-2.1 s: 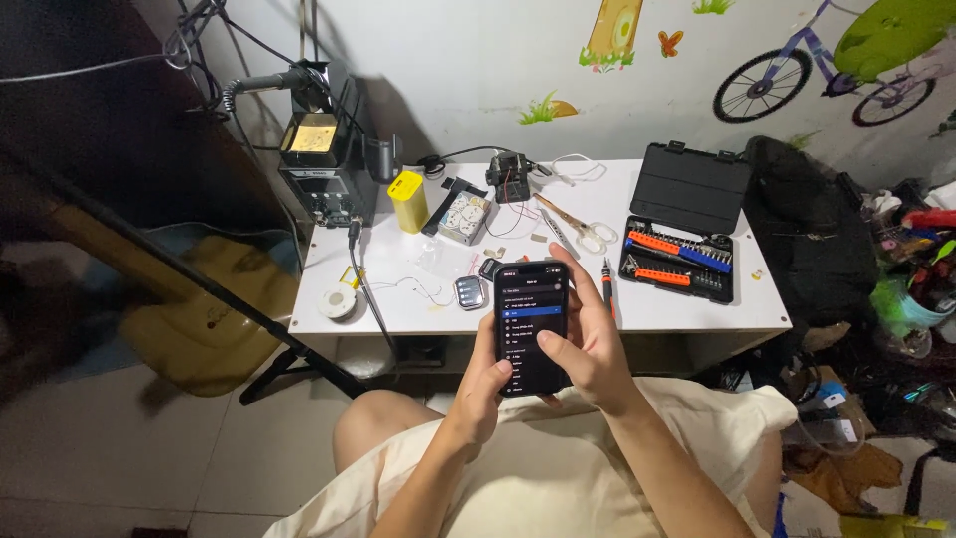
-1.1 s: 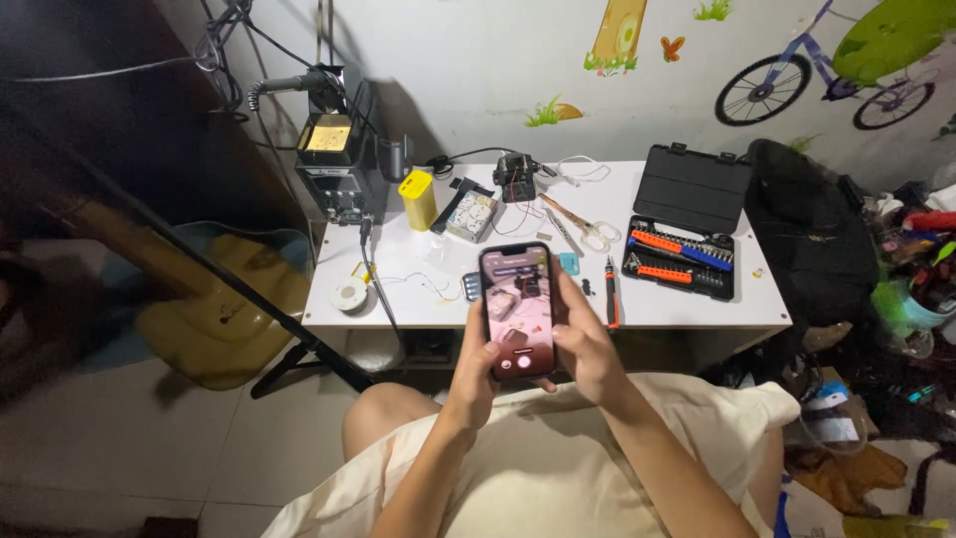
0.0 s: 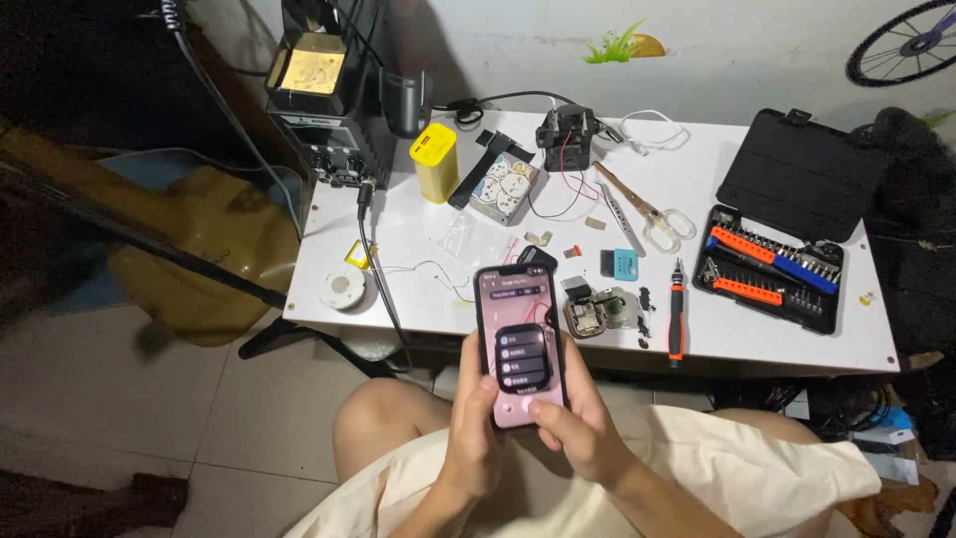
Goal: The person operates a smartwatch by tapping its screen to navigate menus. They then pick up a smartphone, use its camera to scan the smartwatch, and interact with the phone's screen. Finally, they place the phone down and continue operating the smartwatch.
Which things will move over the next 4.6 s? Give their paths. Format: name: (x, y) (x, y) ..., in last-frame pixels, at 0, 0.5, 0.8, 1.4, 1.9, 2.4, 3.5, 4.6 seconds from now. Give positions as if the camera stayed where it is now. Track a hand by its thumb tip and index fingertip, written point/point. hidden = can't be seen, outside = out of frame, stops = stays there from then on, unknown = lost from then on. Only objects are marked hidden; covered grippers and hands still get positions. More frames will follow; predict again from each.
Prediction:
black smartphone: (521, 345) (527, 369) (527, 370) (525, 368) (524, 373) (528, 375) stops
left hand: (489, 374)/(512, 326) (495, 412)/(514, 343) (497, 410)/(518, 344) (499, 412)/(516, 344) (497, 416)/(511, 347) (498, 419)/(515, 350) stops
right hand: (531, 400)/(528, 332) (537, 433)/(525, 371) (536, 430)/(524, 364) (595, 377)/(556, 325) (534, 356)/(513, 273) (533, 357)/(518, 288) (530, 338)/(511, 300) (519, 359)/(514, 274)

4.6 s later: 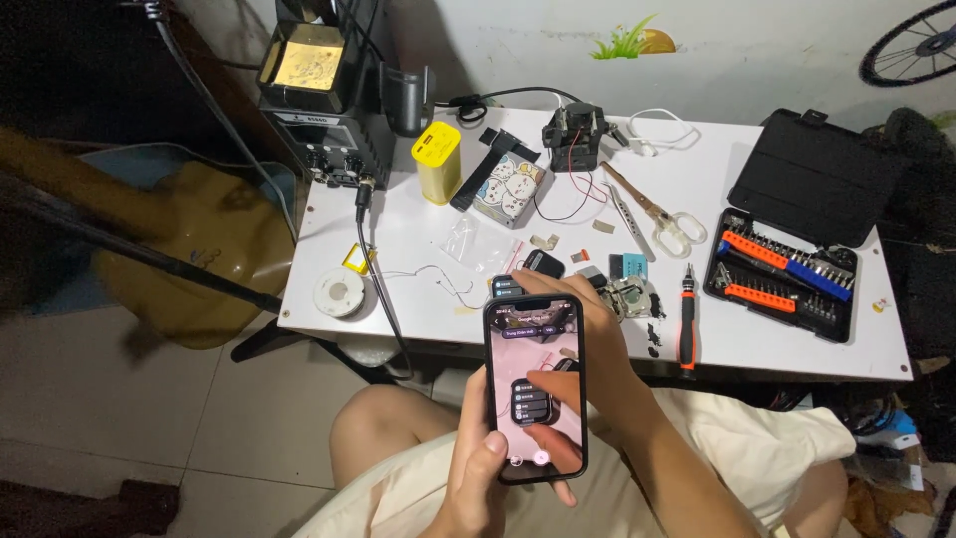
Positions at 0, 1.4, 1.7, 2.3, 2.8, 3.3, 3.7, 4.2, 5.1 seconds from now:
black smartphone: (536, 389) (537, 388) (534, 388) (534, 387) (535, 388) (533, 388) (537, 394) (539, 406) (567, 411)
left hand: (504, 433)/(523, 360) (525, 445)/(515, 358) (547, 448)/(516, 359) (546, 450)/(516, 359) (545, 450)/(519, 358) (545, 451)/(519, 360) (547, 458)/(520, 365) (543, 476)/(524, 377) (568, 472)/(554, 371)
right hand: (522, 366)/(517, 278) (900, 337)/(860, 351) (899, 334)/(854, 352) (902, 334)/(856, 350) (900, 334)/(857, 350) (908, 336)/(865, 349) (896, 336)/(843, 354) (790, 377)/(764, 388) (613, 490)/(571, 354)

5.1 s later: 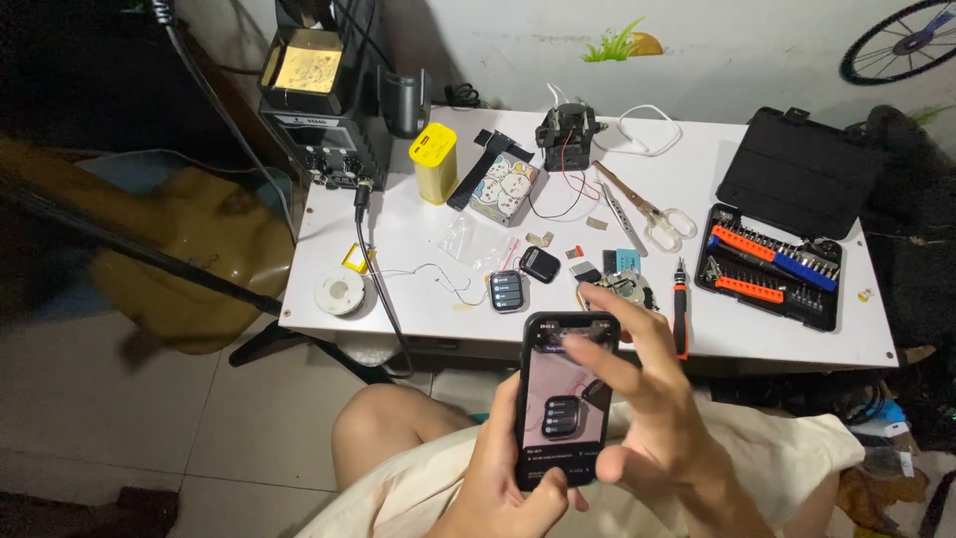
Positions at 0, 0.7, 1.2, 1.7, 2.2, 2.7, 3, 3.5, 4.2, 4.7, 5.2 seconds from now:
black smartphone: (566, 400) (460, 344) (450, 345) (451, 344) (451, 345) (451, 347) (452, 348) (468, 350) (532, 367) stops
left hand: (569, 459)/(553, 363) (470, 405)/(441, 331) (455, 404)/(436, 330) (452, 404)/(432, 328) (453, 404)/(436, 331) (451, 408)/(440, 332) (452, 408)/(434, 331) (468, 409)/(453, 333) (547, 428)/(522, 350) (550, 430)/(520, 353) (550, 435)/(520, 353)
right hand: (612, 472)/(569, 344) (555, 315)/(547, 273) (509, 314)/(508, 287) (507, 313)/(516, 307) (507, 313)/(518, 288) (509, 314)/(524, 310) (508, 315)/(524, 299) (512, 318)/(522, 278) (614, 309)/(600, 279) (603, 343)/(578, 319) (608, 345)/(583, 321)

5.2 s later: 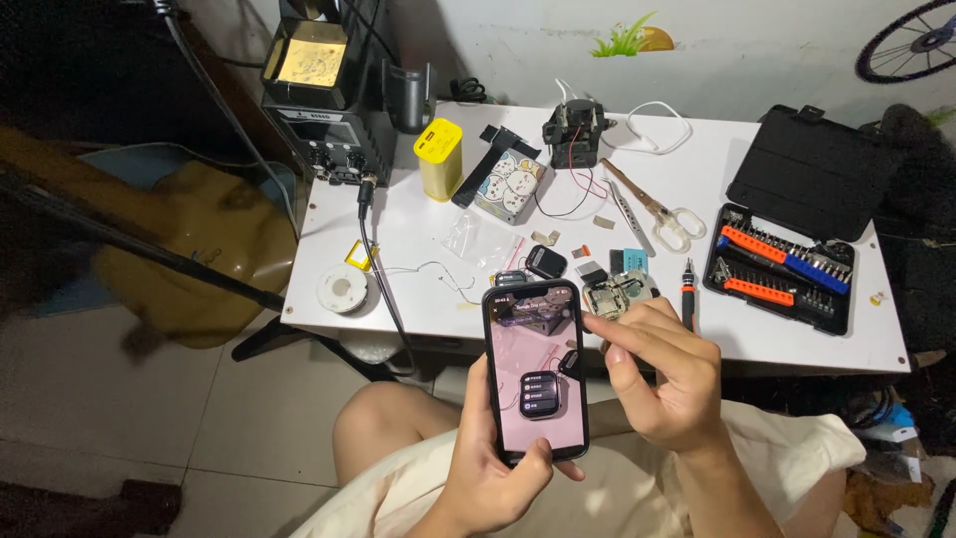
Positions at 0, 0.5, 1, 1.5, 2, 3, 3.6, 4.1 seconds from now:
black smartphone: (536, 372) (537, 376) (539, 391) (542, 396) (544, 397) (470, 346) (399, 336) (404, 336)
left hand: (553, 436)/(522, 352) (537, 445)/(521, 350) (527, 462)/(525, 363) (528, 471)/(526, 367) (528, 471)/(523, 364) (478, 415)/(460, 349) (398, 403)/(390, 325) (402, 407)/(393, 319)
right hand: (613, 345)/(588, 320) (615, 351)/(592, 322) (623, 368)/(601, 339) (626, 378)/(607, 344) (633, 371)/(608, 348) (626, 314)/(614, 275) (512, 304)/(511, 287) (509, 307)/(519, 292)

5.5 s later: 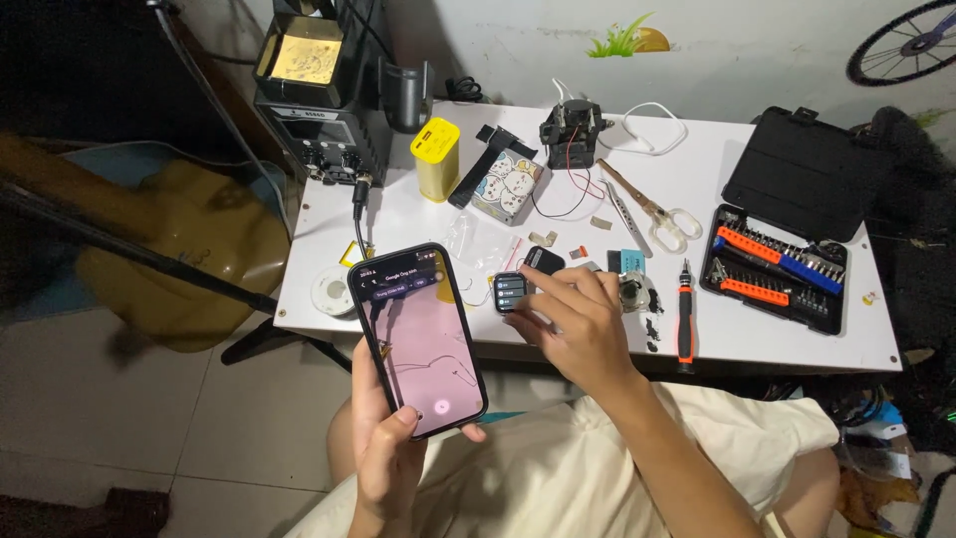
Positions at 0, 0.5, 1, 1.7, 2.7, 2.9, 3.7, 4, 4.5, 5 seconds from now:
black smartphone: (418, 341) (419, 341) (421, 343) (525, 351) (527, 366) (528, 367) (541, 379) (558, 381) (438, 327) (413, 323)
left hand: (414, 412)/(403, 326) (416, 411)/(402, 320) (417, 413)/(405, 322) (534, 400)/(514, 327) (546, 428)/(516, 344) (545, 431)/(515, 343) (513, 439)/(526, 352) (534, 433)/(543, 346) (420, 387)/(421, 311) (396, 380)/(401, 309)
right hand: (499, 311)/(522, 312) (501, 312)/(515, 304) (500, 313)/(518, 309) (594, 316)/(584, 278) (580, 356)/(581, 308) (581, 356)/(581, 309) (597, 386)/(610, 307) (586, 431)/(547, 329) (530, 317)/(524, 277) (510, 310)/(512, 301)

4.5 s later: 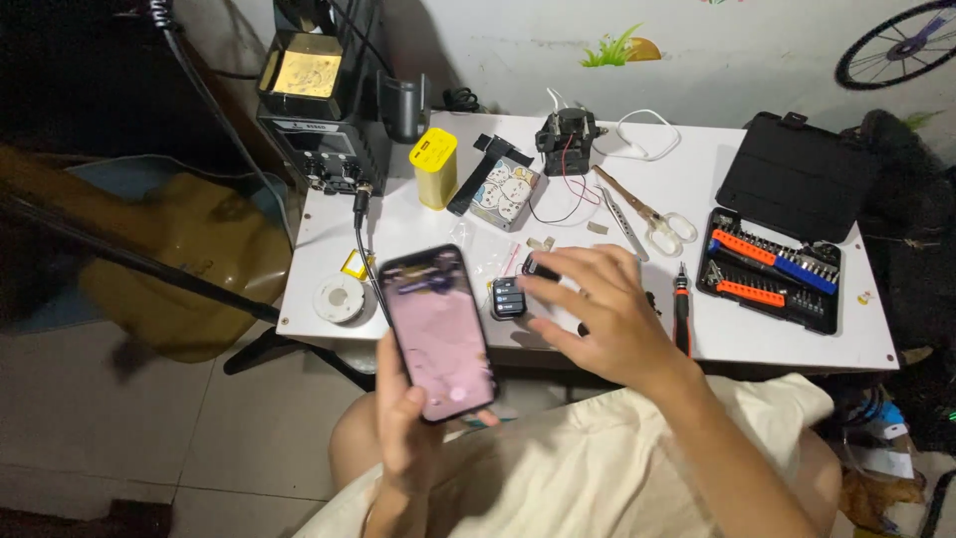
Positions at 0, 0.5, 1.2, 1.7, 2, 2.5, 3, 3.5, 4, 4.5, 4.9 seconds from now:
black smartphone: (438, 333) (413, 330) (416, 332) (420, 332) (423, 333) (495, 347) (524, 361) (524, 363) (524, 366) (544, 397) (577, 452)
left hand: (421, 393)/(421, 318) (397, 386)/(401, 317) (399, 389)/(403, 315) (405, 388)/(407, 318) (409, 388)/(410, 316) (476, 397)/(483, 330) (502, 411)/(510, 337) (503, 412)/(511, 338) (500, 414)/(511, 341) (512, 462)/(525, 367) outside/(560, 417)
right hand: (528, 323)/(521, 283) (509, 316)/(510, 307) (510, 316)/(504, 280) (511, 317)/(507, 284) (511, 316)/(507, 268) (564, 361)/(559, 278) (540, 416)/(536, 324) (532, 417)/(535, 325) (546, 426)/(536, 326) (572, 466)/(554, 366) (606, 528)/(581, 408)

